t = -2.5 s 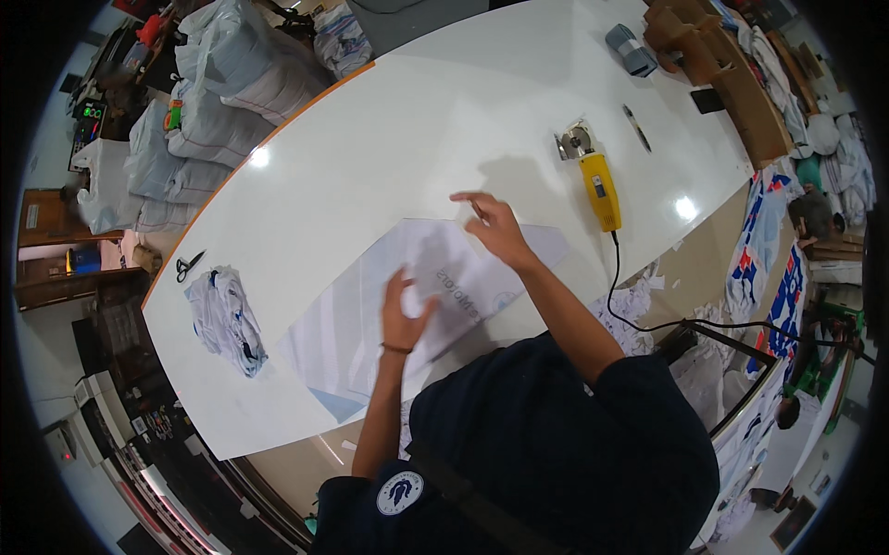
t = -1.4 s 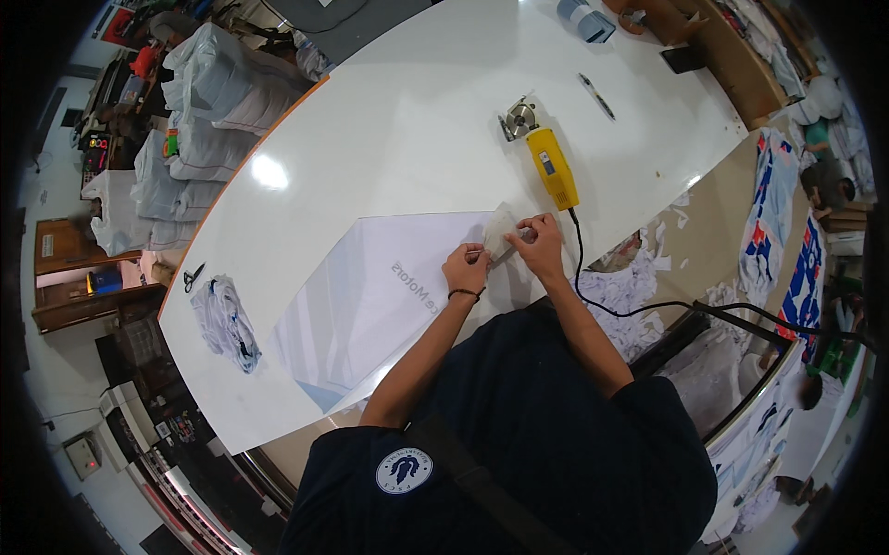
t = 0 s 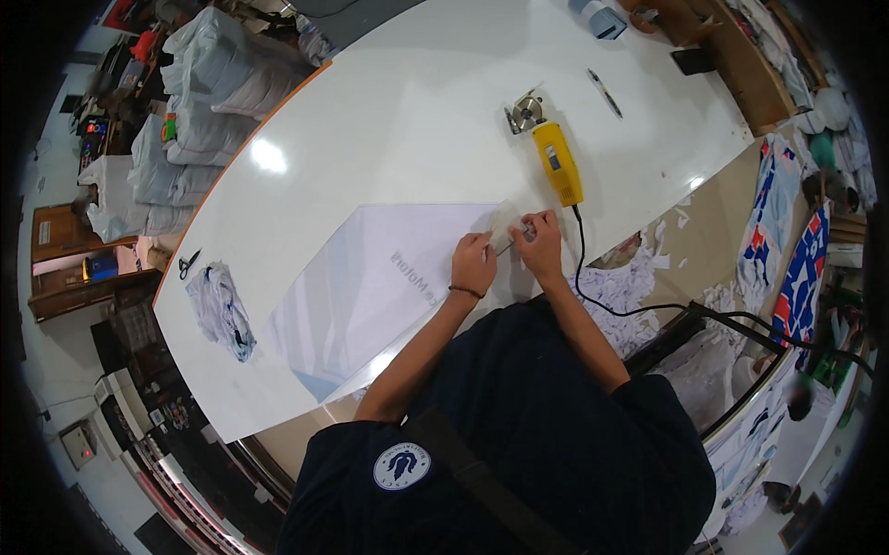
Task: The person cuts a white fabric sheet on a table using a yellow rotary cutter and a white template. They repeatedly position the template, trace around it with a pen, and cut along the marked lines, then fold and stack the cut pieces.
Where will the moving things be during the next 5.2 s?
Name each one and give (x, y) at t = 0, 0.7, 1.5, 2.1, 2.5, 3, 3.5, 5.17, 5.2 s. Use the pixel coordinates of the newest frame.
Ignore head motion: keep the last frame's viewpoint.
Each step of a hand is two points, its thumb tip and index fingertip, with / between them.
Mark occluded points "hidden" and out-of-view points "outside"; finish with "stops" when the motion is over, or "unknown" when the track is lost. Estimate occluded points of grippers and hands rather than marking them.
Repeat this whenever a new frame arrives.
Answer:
yellow rotary cutter: (553, 154) (553, 154) (553, 154) (553, 154) (553, 154) (553, 154) (562, 151) (521, 286) (520, 284)
pen: (604, 93) (596, 90) (486, 229) (485, 217) (564, 131) (584, 109) stops
small white curved template: (503, 226) (501, 224) hidden hidden (501, 225) (512, 214) (488, 204) (286, 259) (285, 259)
left hand: (493, 248)/(493, 237) (518, 257)/(517, 232) (531, 261)/(522, 236) (529, 261)/(522, 233) (526, 254)/(517, 231) (520, 238)/(522, 213) (499, 217)/(496, 199) (290, 280)/(282, 276) (290, 280)/(281, 276)
right hand: (513, 231)/(524, 222) (608, 110)/(613, 103) (494, 249)/(494, 242) (489, 233)/(489, 227) (547, 137)/(547, 129) (556, 134)/(576, 128) (556, 170)/(560, 155) (534, 312)/(548, 263) (533, 310)/(547, 261)

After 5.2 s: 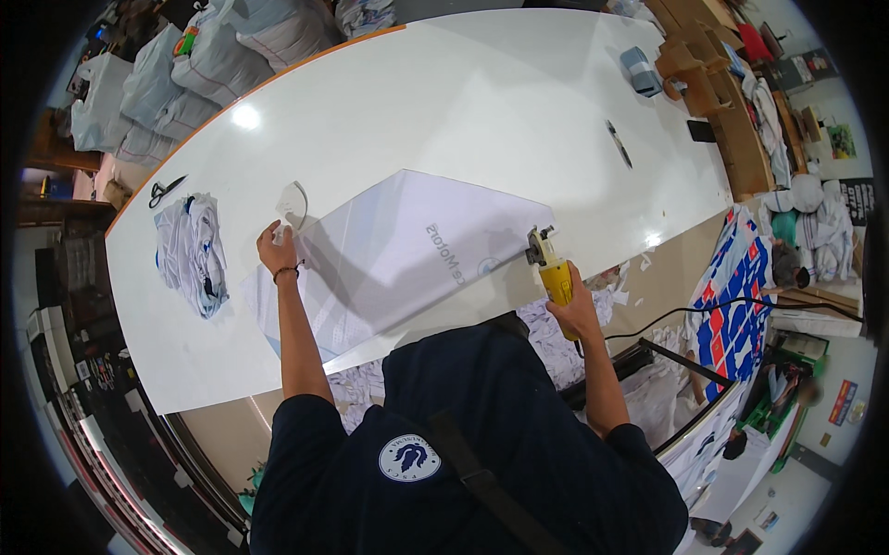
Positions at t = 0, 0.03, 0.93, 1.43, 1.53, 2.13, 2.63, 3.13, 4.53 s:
yellow rotary cutter: (553, 273) (552, 271) (541, 252) (556, 235) (564, 229) (597, 183) (594, 175) stops
small white curved template: (293, 203) (292, 201) (275, 201) (270, 205) (269, 208) (238, 237) stops
white printed fabric panel: (393, 258) (393, 258) (393, 258) (393, 258) (393, 258) (383, 263) (194, 356) stops
left hand: (287, 228)/(278, 222) (287, 228)/(277, 221) (300, 229)/(285, 225) (302, 230)/(286, 224) (299, 232)/(282, 227) (339, 294)/(328, 286) (164, 386)/(157, 394) (231, 271)/(215, 279) (382, 221)/(377, 196)
right hand: (551, 302)/(569, 260) (550, 300)/(569, 259) (532, 271)/(561, 238) (545, 246)/(567, 231) (553, 239)/(569, 229) (598, 190)/(599, 185) (557, 210)/(572, 197) (557, 296)/(562, 279) (487, 177)/(471, 173)

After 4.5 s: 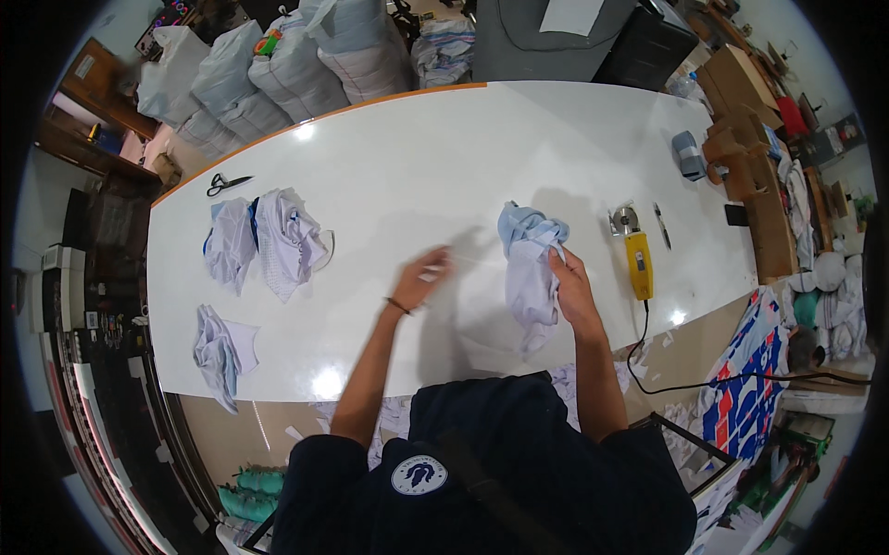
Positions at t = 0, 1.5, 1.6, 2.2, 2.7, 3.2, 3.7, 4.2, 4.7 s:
white printed fabric panel: (533, 271) (435, 279) (483, 322) (550, 231) (496, 177) (470, 249) (471, 278) (457, 265) (451, 264)
left hand: (443, 272)/(442, 248) (276, 138)/(280, 93) (393, 153)/(412, 109) (471, 237)/(467, 216) (256, 242)/(263, 193) (347, 361)/(358, 336) (348, 355)/(351, 344) (343, 246)/(334, 248) (339, 241)/(330, 245)
right hand: (550, 250)/(535, 244) (554, 358)/(530, 328) (544, 296)/(536, 221) (608, 130)/(618, 133) (712, 130)/(707, 140) (589, 307)/(583, 301) (587, 309)/(587, 306) (544, 213)/(549, 211) (530, 208)/(531, 206)

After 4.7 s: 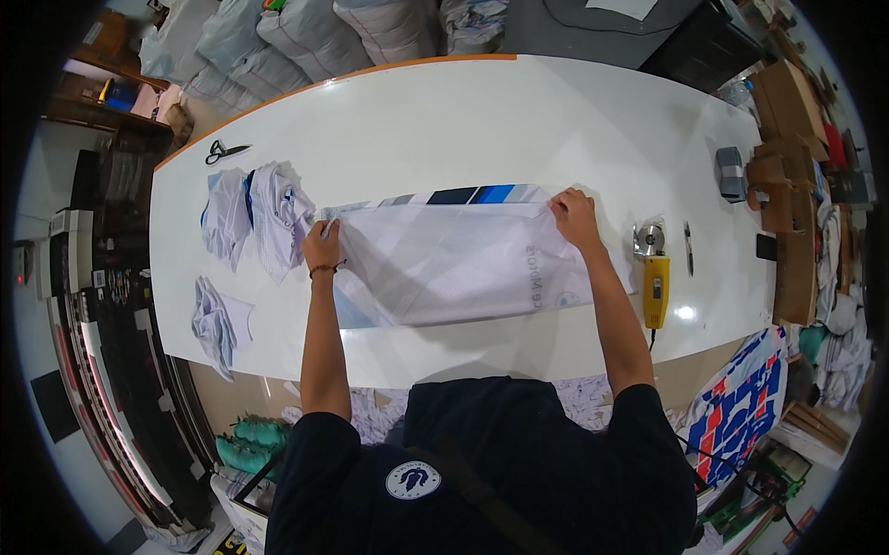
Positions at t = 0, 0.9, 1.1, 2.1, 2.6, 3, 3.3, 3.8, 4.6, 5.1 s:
white printed fabric panel: (456, 259) (451, 255) (453, 255) (474, 257) (462, 264) (462, 264) (462, 267) (461, 269) (461, 272) (467, 273)
left hand: (338, 222)/(330, 223) (337, 212)/(330, 213) (337, 215)/(324, 212) (333, 307)/(326, 311) (315, 312)/(309, 315) (316, 312)/(310, 314) (310, 314)/(305, 314) (311, 314)/(305, 315) (309, 317)/(304, 319) (403, 293)/(393, 276)
right hand: (550, 208)/(553, 205) (549, 200)/(556, 201) (549, 201)/(556, 197) (612, 294)/(629, 290) (615, 295)/(619, 298) (616, 302)/(618, 306) (615, 305)/(618, 308) (615, 308)/(617, 309) (616, 313)/(618, 314) (564, 301)/(573, 294)

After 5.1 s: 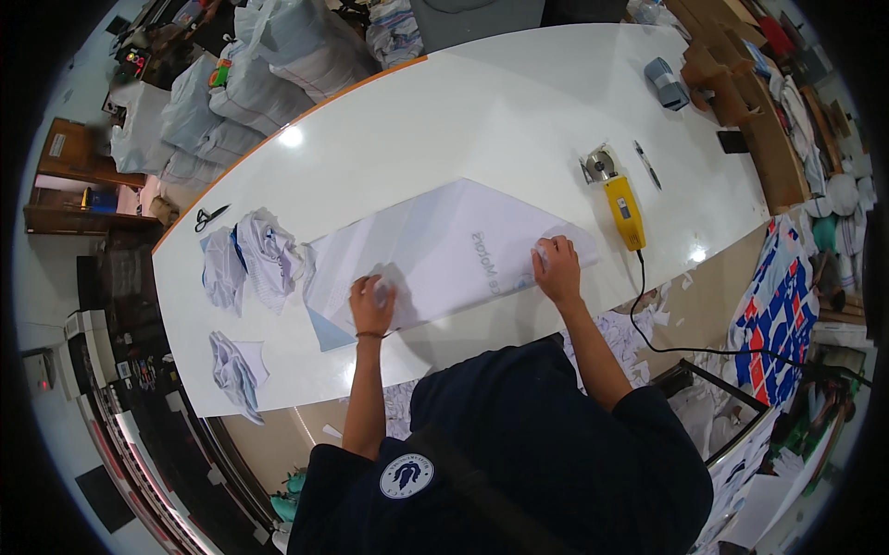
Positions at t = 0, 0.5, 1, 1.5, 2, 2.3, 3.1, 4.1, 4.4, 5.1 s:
yellow rotary cutter: (621, 205) (621, 205) (621, 205) (621, 205) (621, 205) (621, 205) (625, 193) (678, 164) (681, 177) (681, 177)
left hand: (388, 291)/(374, 278) (382, 250)/(359, 237) (386, 234)/(371, 218) (416, 249)/(393, 223) (473, 246)/(458, 209) (476, 252)/(463, 214) (412, 310)/(397, 295) (337, 310)/(325, 308) (310, 260)/(297, 253) (282, 262)/(278, 260)
right hand: (539, 253)/(545, 244) (563, 256)/(578, 239) (556, 260)/(570, 241) (548, 253)/(565, 230) (648, 177)/(658, 168) (635, 174)/(647, 163) (620, 207)/(632, 200) (673, 174)/(691, 169) (633, 204)/(636, 198) (586, 246)/(587, 239)

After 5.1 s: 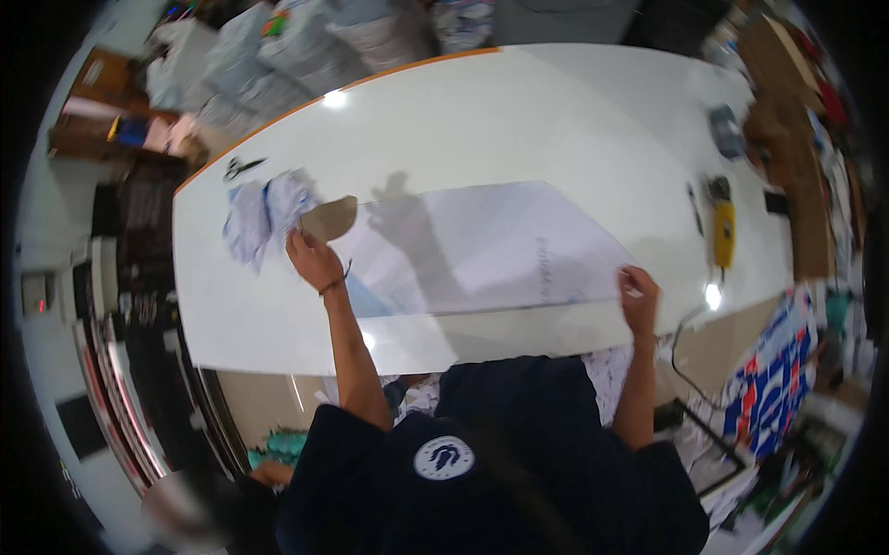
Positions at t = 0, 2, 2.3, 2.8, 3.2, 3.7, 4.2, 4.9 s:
pen: (696, 210) (696, 210) (696, 210) (696, 210) (696, 210) (676, 204) (640, 272) (640, 253)
small white curved template: (331, 219) (625, 281) (625, 280) (629, 277) (629, 276) (629, 274) (613, 275) (615, 275)
left hand: (315, 232)/(311, 229) (599, 279)/(603, 272) (599, 278)/(603, 272) (606, 283)/(613, 275) (608, 300)/(614, 292) (616, 304)/(621, 286) stops
right hand: (622, 276)/(625, 269) (629, 291)/(637, 293) (629, 291)/(637, 292) (629, 288)/(638, 289) (670, 252)/(678, 245) (676, 221)/(680, 216) (627, 282)/(626, 279) (628, 260)/(630, 256)

